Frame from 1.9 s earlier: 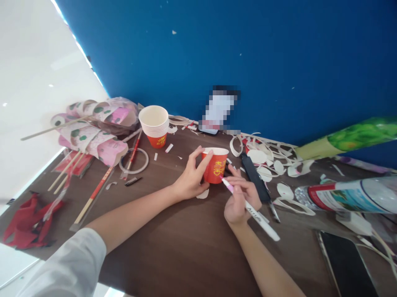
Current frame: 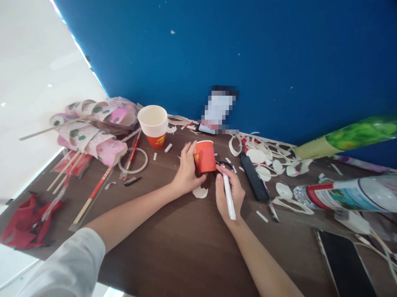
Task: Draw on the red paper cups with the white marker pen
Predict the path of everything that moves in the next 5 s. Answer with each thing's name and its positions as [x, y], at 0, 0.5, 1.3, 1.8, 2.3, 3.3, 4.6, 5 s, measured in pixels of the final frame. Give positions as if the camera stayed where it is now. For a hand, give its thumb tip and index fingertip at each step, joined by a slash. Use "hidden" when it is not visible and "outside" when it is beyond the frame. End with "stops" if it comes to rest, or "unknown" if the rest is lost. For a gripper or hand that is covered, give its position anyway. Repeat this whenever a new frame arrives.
red paper cup: [205, 157] [206, 157] [215, 160] [221, 158] [213, 160] [205, 150] [217, 135] [217, 135]
white marker pen: [228, 196] [229, 194] [230, 191] [237, 193] [233, 195] [238, 193] [220, 179] [216, 179]
left hand: [206, 172]/[196, 142] [203, 171]/[196, 143] [208, 174]/[204, 148] [212, 180]/[209, 154] [212, 171]/[198, 147] [190, 162]/[189, 150] [164, 127]/[162, 117] [159, 128]/[157, 132]
right hand: [219, 175]/[218, 166] [219, 174]/[222, 164] [214, 174]/[226, 165] [226, 173]/[231, 165] [216, 178]/[227, 166] [230, 171]/[229, 165] [219, 173]/[228, 158] [216, 174]/[222, 157]

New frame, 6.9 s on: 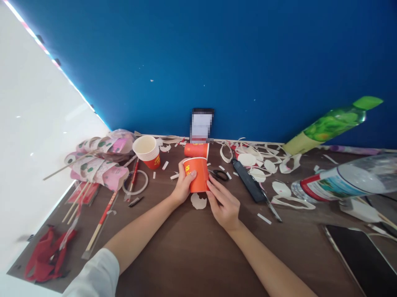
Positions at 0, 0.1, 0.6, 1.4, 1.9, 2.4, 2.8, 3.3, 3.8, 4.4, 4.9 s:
left hand: [195, 170]/[190, 163] [195, 170]/[188, 163] [197, 171]/[186, 159] [196, 172]/[183, 160] [199, 177]/[185, 165] [200, 176]/[185, 164] [198, 174]/[183, 164] [199, 175]/[185, 164] stops
right hand: [209, 191]/[207, 180] [209, 191]/[207, 180] [210, 190]/[211, 178] [210, 188]/[204, 184] [208, 188]/[202, 184] [208, 186]/[204, 184] [207, 186]/[206, 186] [208, 185]/[207, 186] [211, 182]/[209, 181] [209, 187]/[202, 186] [208, 187]/[202, 185]

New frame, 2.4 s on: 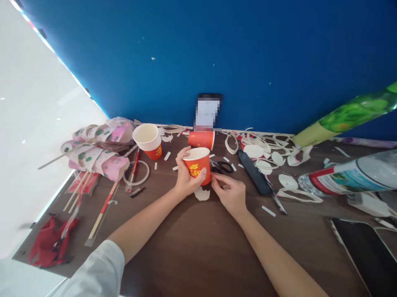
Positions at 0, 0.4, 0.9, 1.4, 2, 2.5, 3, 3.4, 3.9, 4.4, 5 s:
left hand: [205, 167]/[189, 155] [203, 166]/[187, 155] [204, 167]/[189, 155] [203, 168]/[189, 156] [207, 171]/[195, 162] [206, 169]/[191, 159] [209, 173]/[197, 164] [206, 171]/[191, 159] [208, 172]/[193, 160] [203, 166]/[191, 156] [205, 167]/[192, 156]
right hand: [213, 178]/[209, 175] [212, 178]/[210, 178] [213, 177]/[211, 178] [216, 174]/[214, 173] [213, 179]/[206, 177] [212, 179]/[207, 177] [214, 179]/[209, 179] [212, 181]/[209, 182] [213, 181]/[210, 185] [214, 183]/[213, 187] [213, 183]/[212, 191]

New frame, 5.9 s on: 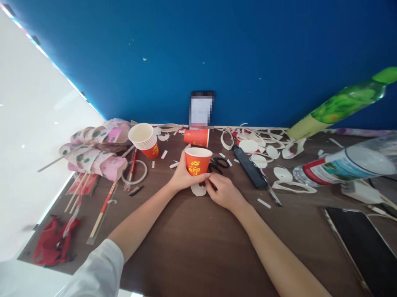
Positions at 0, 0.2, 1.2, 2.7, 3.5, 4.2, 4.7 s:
left hand: [210, 174]/[191, 143] [209, 174]/[191, 143] [207, 172]/[193, 145] [207, 173]/[194, 146] [205, 172]/[197, 149] [203, 169]/[200, 155] [202, 168]/[201, 160]

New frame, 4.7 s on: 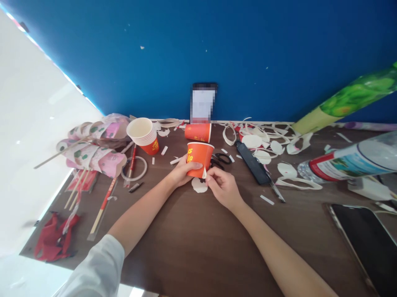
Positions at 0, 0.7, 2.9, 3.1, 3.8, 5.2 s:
red paper cup: [199, 159] [201, 159] [217, 179] [214, 172] [194, 152] [205, 155]
left hand: [203, 165]/[203, 156] [205, 156]/[208, 158] [214, 189]/[217, 162] [214, 188]/[207, 155] [193, 149]/[200, 149] [213, 167]/[199, 148]

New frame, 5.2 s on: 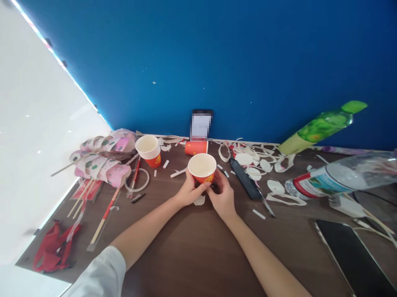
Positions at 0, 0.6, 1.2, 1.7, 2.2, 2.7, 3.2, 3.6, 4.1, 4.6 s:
red paper cup: [197, 148] [197, 148] [197, 148] [197, 148] [199, 150] [207, 147] [215, 150] stops
red paper cup: [202, 170] [206, 172] [180, 138] [179, 141] [177, 145] stops
left hand: [209, 182]/[197, 163] [210, 183]/[197, 166] [185, 146]/[171, 129] [182, 152]/[181, 137] [198, 162]/[202, 151] [207, 153]/[210, 141] [215, 155]/[210, 142] [216, 163]/[211, 146] [212, 165]/[210, 146] [211, 166]/[215, 149]
right hand: [205, 182]/[211, 168] [206, 182]/[208, 174] [219, 179]/[215, 180] [216, 178]/[213, 178] [215, 178]/[213, 171] [215, 178]/[210, 181] [213, 180]/[208, 182] [210, 182]/[208, 186] [211, 181]/[209, 188] [214, 181]/[212, 185]

